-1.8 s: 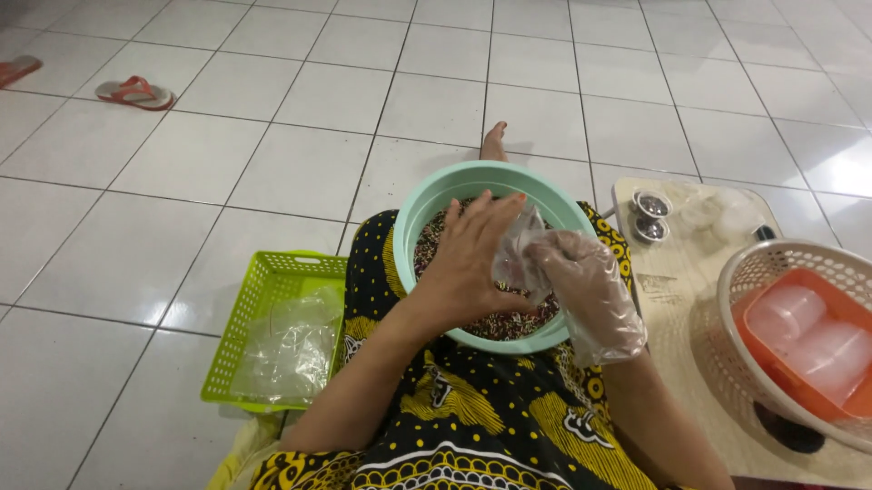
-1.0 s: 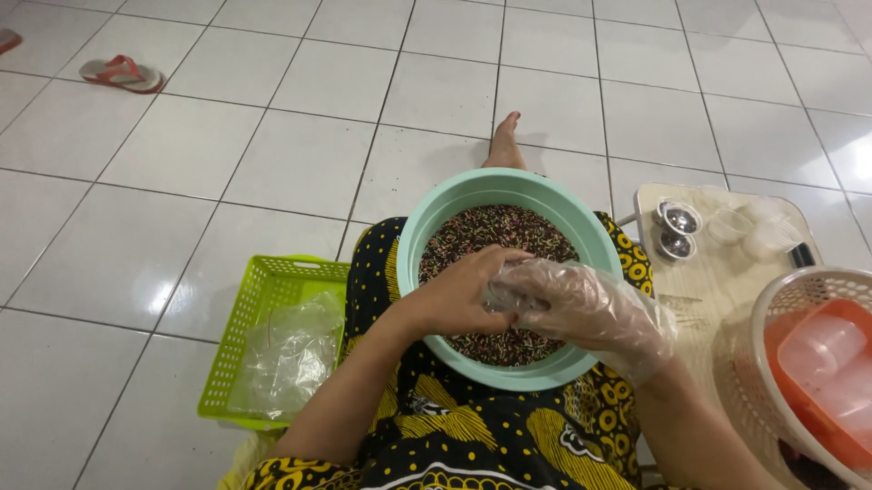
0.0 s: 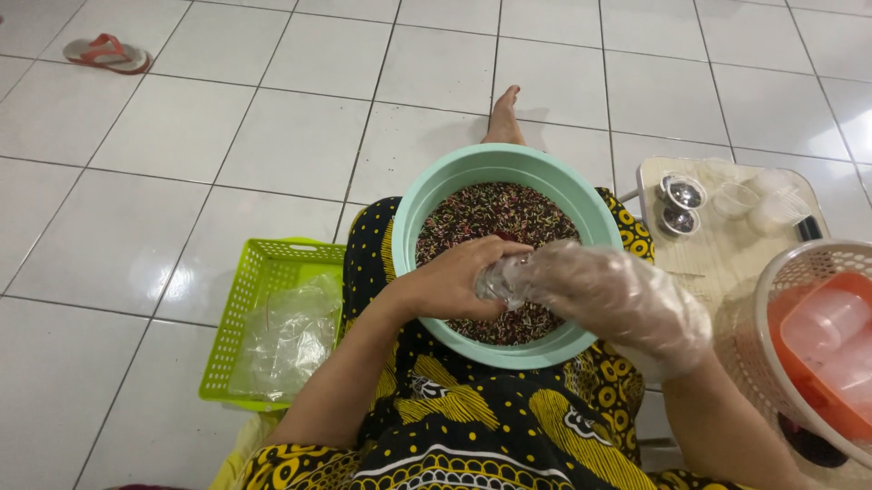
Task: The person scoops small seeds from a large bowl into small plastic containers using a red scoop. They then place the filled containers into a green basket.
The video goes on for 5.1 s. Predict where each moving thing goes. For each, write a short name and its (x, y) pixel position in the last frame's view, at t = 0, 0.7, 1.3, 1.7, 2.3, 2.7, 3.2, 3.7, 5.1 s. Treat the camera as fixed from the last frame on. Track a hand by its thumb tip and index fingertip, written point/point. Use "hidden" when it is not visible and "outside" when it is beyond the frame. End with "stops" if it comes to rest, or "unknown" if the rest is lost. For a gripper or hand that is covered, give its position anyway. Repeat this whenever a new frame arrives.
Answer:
small clear plastic bag: (499, 280) (497, 292) (519, 273) (509, 270) (502, 274) (502, 274) (507, 287) (486, 293) (554, 380)
left hand: (506, 314)/(531, 253) (509, 296)/(522, 245) (536, 328)/(514, 226) (510, 297)/(507, 232) (526, 303)/(508, 233) (491, 265)/(488, 241) (508, 281)/(503, 278) (478, 272)/(482, 267) (589, 340)/(581, 343)
right hand: (535, 278)/(526, 275) (536, 263)/(531, 260) (538, 251)/(528, 268) (544, 259)/(541, 253) (534, 285)/(534, 286) (578, 262)/(570, 256) (513, 274)/(516, 270) (566, 247)/(554, 252) (605, 261)/(598, 145)

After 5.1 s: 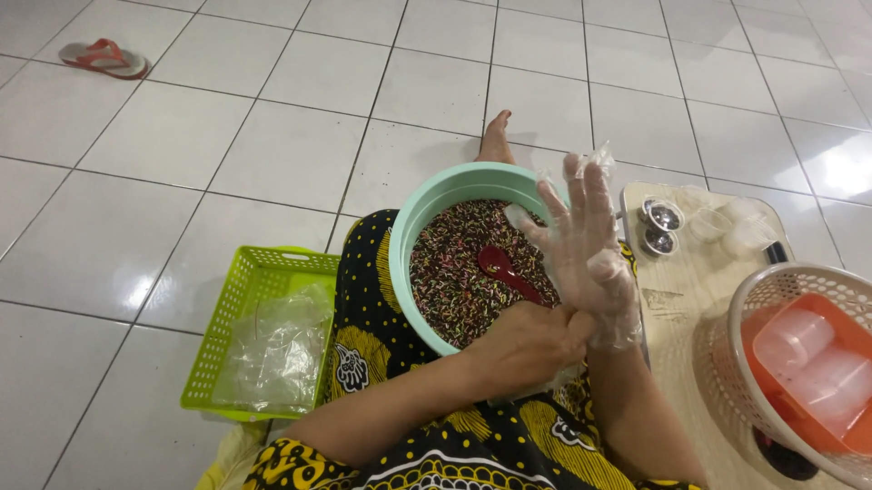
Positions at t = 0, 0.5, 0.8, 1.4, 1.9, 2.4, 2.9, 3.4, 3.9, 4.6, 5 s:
small clear plastic bag: (545, 382) (567, 414) (510, 296) (504, 304) (515, 276) (496, 273) (498, 298) (498, 284) (492, 288) (489, 288) (502, 291)
left hand: (579, 344)/(571, 347) (594, 377)/(579, 372) (507, 247)/(508, 255) (523, 267)/(514, 268) (509, 259)/(498, 264) (489, 260)/(482, 263) (500, 275)/(490, 278) (519, 342)/(520, 254) (514, 320)/(503, 273) (494, 309)/(494, 271) (477, 286)/(490, 278)
right hand: (598, 264)/(592, 159) (579, 258)/(578, 176) (565, 239)/(551, 237) (507, 277)/(502, 274) (526, 258)/(526, 264) (522, 282)/(520, 275) (511, 302)/(501, 297) (524, 294)/(504, 300) (538, 311)/(522, 306) (556, 298)/(537, 289) (515, 292)/(532, 270)

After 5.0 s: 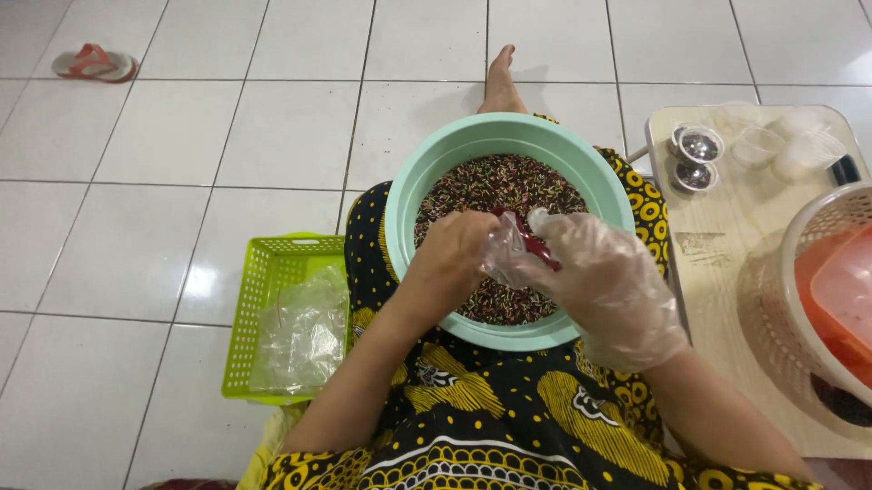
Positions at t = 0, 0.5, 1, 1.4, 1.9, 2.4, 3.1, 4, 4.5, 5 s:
small clear plastic bag: (507, 250) (505, 252) (506, 262) (512, 258) (497, 277) (495, 252) (520, 249) (498, 230) (480, 228) (481, 241)
left hand: (483, 247)/(495, 238) (495, 247)/(500, 238) (496, 258)/(501, 239) (504, 260)/(507, 225) (509, 327)/(540, 261) (516, 295)/(506, 212) (526, 264)/(524, 213) (498, 236)/(489, 199) (507, 280)/(479, 182) (504, 272)/(495, 212)
right hand: (519, 251)/(536, 225) (527, 244)/(528, 242) (531, 238)/(523, 239) (526, 234)/(522, 236) (499, 263)/(495, 270) (548, 229)/(532, 232) (525, 224)/(538, 231) (538, 227)/(555, 228) (512, 240)/(513, 237) (519, 242)/(516, 250)

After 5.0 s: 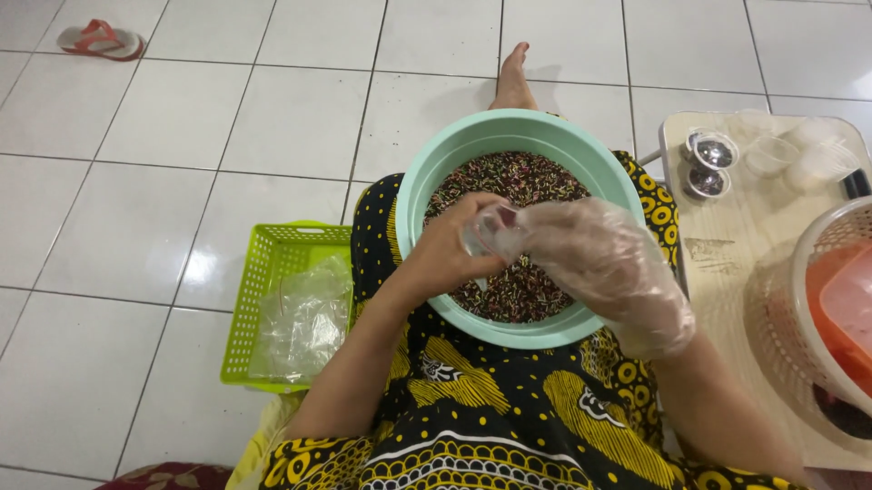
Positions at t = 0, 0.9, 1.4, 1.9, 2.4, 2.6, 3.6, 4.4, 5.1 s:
small clear plastic bag: (495, 234) (476, 208) (475, 208) (477, 211) (478, 208) (478, 208) (485, 212) stops
red plastic scoop: hidden (525, 218) (527, 213) (536, 181) (538, 221) (532, 225) (533, 190) (534, 186) (538, 206)
left hand: (515, 267)/(508, 206) (494, 229)/(466, 172) (493, 231)/(465, 177) (495, 235)/(469, 179) (496, 232)/(470, 177) (496, 233)/(470, 178) (496, 241)/(481, 183) stops
right hand: (535, 236)/(531, 244) (549, 220)/(547, 210) (555, 203)/(546, 204) (597, 182)/(591, 182) (566, 212)/(557, 215) (558, 214)/(552, 213) (578, 198)/(572, 199) (592, 186)/(582, 186) (586, 191)/(578, 194)

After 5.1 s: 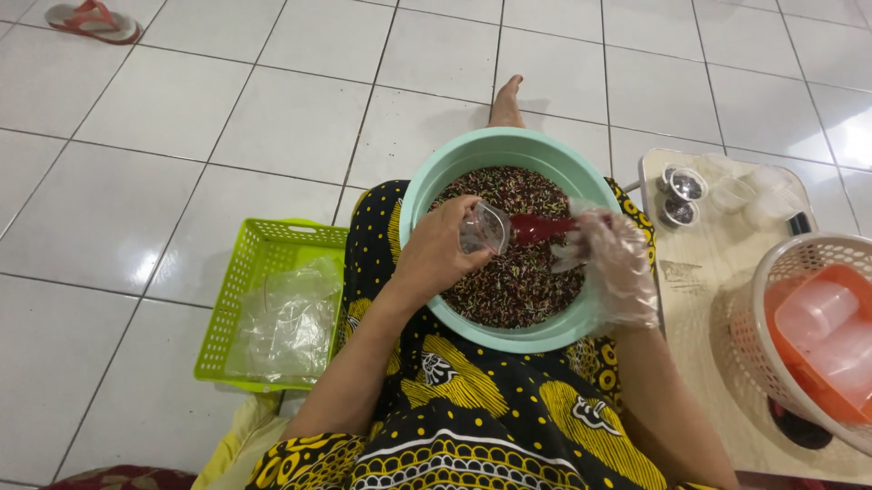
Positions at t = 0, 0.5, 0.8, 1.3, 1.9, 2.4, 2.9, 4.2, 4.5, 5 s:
red plastic scoop: (534, 227) (540, 203) (525, 238) (537, 209) (525, 237) (525, 205) (525, 236) (529, 233) (538, 206) (539, 205)
right hand: (581, 217)/(573, 219) (586, 212)/(576, 210) (549, 226)/(544, 230) (589, 210)/(580, 208) (550, 223)/(547, 228) (587, 216)/(576, 213) (545, 228)/(544, 229) (567, 218)/(562, 218) (586, 208)/(583, 207) (563, 209)/(559, 207)

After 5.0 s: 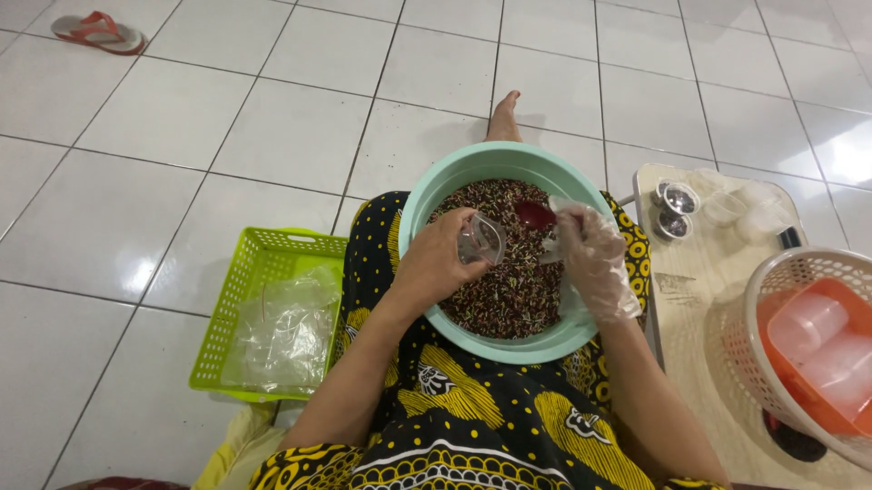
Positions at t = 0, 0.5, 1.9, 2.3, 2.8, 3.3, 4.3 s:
red plastic scoop: (535, 215) (534, 211) (529, 219) (525, 234) (531, 210) (522, 234) (522, 239)
right hand: (558, 219)/(555, 218) (583, 213)/(578, 214) (563, 225)/(556, 224) (567, 228)/(561, 224) (573, 224)/(565, 219) (565, 224)/(557, 220) (558, 228)/(551, 227)

